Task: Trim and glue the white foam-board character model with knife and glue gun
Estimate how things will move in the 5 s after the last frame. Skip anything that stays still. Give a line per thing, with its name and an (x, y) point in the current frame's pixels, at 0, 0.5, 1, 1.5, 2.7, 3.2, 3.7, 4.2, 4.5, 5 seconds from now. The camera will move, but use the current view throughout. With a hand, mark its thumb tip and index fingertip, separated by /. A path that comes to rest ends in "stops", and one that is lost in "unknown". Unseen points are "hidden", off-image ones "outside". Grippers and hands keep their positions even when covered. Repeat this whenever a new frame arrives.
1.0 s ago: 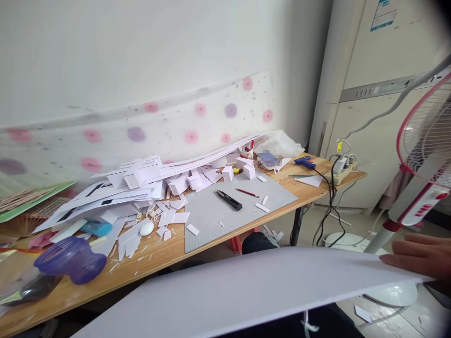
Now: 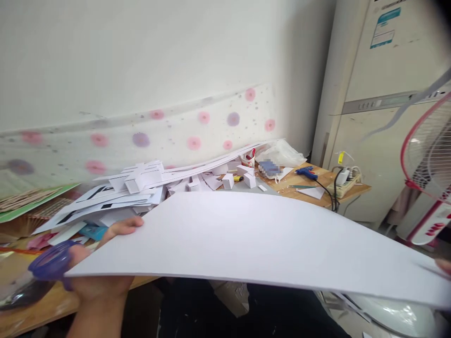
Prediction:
large white foam board sheet: (247, 239) (250, 231) (239, 217) (249, 215) stops
white foam character cutout: (97, 192) (97, 192) (97, 192) (97, 192) (104, 172) (74, 167) (158, 197) (208, 215) (210, 213) (211, 211)
left hand: (64, 250)/(122, 235) (169, 221)/(168, 214) (165, 210)/(168, 208) (155, 194)/(151, 189) (108, 156)/(105, 158) (64, 144)/(28, 150) unknown

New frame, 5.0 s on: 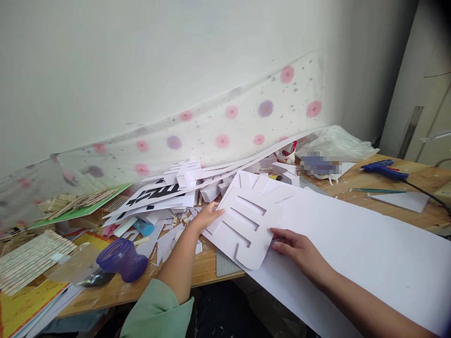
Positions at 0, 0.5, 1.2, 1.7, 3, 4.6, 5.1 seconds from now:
large white foam board sheet: (326, 248) (326, 248) (326, 248) (326, 248) (332, 275) (334, 267) (305, 240)
white foam character cutout: (247, 216) (247, 217) (247, 216) (245, 217) (247, 235) (251, 230) (251, 235)
left hand: (225, 210)/(223, 208) (226, 212)/(223, 200) (232, 216)/(220, 200) (227, 210)/(219, 215) (224, 228)/(219, 234) (230, 224)/(221, 223) (226, 224)/(220, 212)
right hand: (275, 241)/(268, 231) (275, 244)/(268, 229) (279, 252)/(270, 239) (280, 255)/(269, 238) (308, 199)/(306, 201) (276, 194)/(272, 180) unknown

